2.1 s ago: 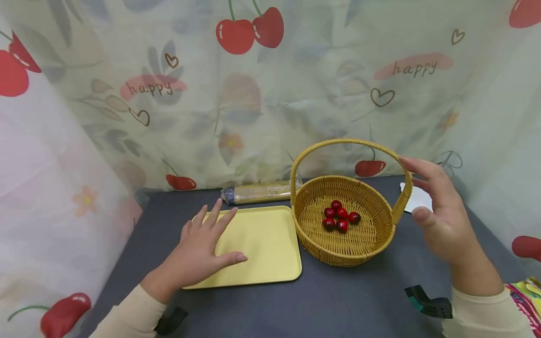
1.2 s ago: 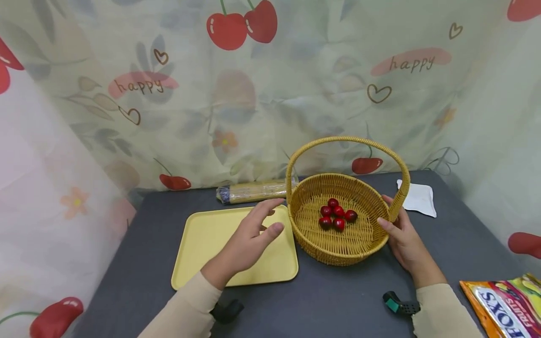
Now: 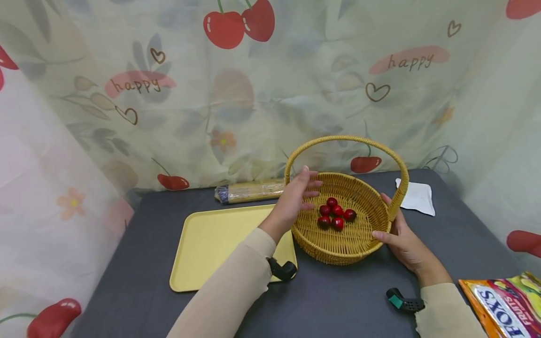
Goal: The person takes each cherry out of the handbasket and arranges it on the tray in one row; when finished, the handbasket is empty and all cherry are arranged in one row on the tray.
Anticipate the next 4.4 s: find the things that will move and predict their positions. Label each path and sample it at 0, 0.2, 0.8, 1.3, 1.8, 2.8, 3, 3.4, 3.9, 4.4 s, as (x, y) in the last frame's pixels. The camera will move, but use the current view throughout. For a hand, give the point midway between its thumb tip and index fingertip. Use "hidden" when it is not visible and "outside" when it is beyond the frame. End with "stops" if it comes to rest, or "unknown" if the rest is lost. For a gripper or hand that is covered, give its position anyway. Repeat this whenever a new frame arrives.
red cherry: (324, 223) (324, 223) (324, 223) (329, 220) (327, 207) (300, 206) (283, 212) (266, 220) (279, 235) (283, 239)
left hand: (313, 169) (321, 174) (332, 198) (328, 217) (332, 208) (301, 202) (285, 207) (271, 216) (283, 232) (286, 237)

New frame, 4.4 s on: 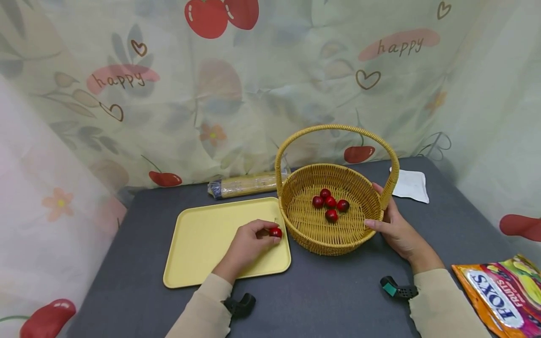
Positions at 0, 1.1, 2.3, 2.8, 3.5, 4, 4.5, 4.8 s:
red cherry: (331, 216) (331, 216) (331, 216) (331, 216) (331, 216) (333, 218) (336, 230) (339, 223)
left hand: (279, 230) (266, 210) (288, 187) (313, 169) (335, 188) (338, 215) (339, 232) (343, 226)

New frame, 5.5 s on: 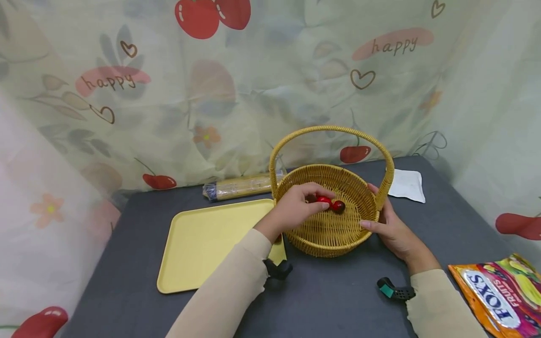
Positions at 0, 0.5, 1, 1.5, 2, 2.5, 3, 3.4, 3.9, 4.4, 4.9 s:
red cherry: (323, 202) (300, 203) (274, 213) (258, 226) (259, 235) stops
left hand: (330, 201) (305, 201) (279, 211) (263, 223) (263, 232) (263, 234) (264, 234) (261, 226) (246, 211) (248, 203) (264, 189)

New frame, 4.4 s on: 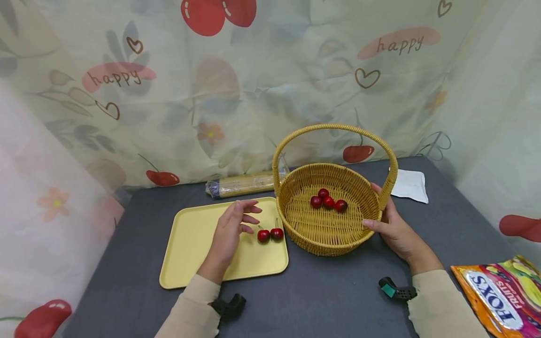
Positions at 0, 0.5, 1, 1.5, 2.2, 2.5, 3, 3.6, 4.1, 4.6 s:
red cherry: (316, 202) (316, 202) (316, 202) (316, 202) (316, 202) (317, 201) (317, 204) (316, 191) (322, 186) (315, 201)
left hand: (250, 201) (268, 187) (293, 170) (310, 161) (318, 184) (319, 197) (319, 203) (320, 188) (326, 182) (319, 197)

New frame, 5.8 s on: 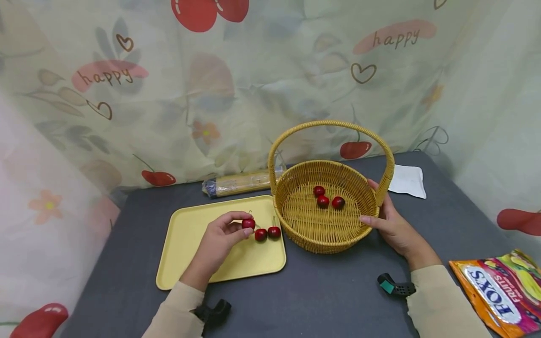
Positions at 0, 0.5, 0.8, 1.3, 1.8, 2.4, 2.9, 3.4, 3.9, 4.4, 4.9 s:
red cherry: (249, 224) (244, 231) (246, 234) stops
left hand: (253, 221) (250, 227) (250, 231) (251, 233) (251, 233) (252, 233) (239, 216) (229, 205) (246, 196) (282, 179) (306, 168)

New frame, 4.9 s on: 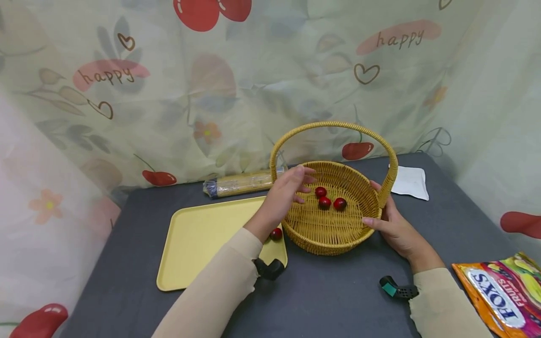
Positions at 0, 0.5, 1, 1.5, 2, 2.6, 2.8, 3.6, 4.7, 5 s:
red cherry: (325, 203) (325, 203) (325, 203) (328, 211) (327, 212) (331, 201) (331, 199) (312, 200) (245, 227) (232, 232)
left hand: (308, 169) (321, 169) (329, 180) (331, 210) (330, 212) (333, 201) (333, 198) (316, 200) (251, 224) (238, 228)

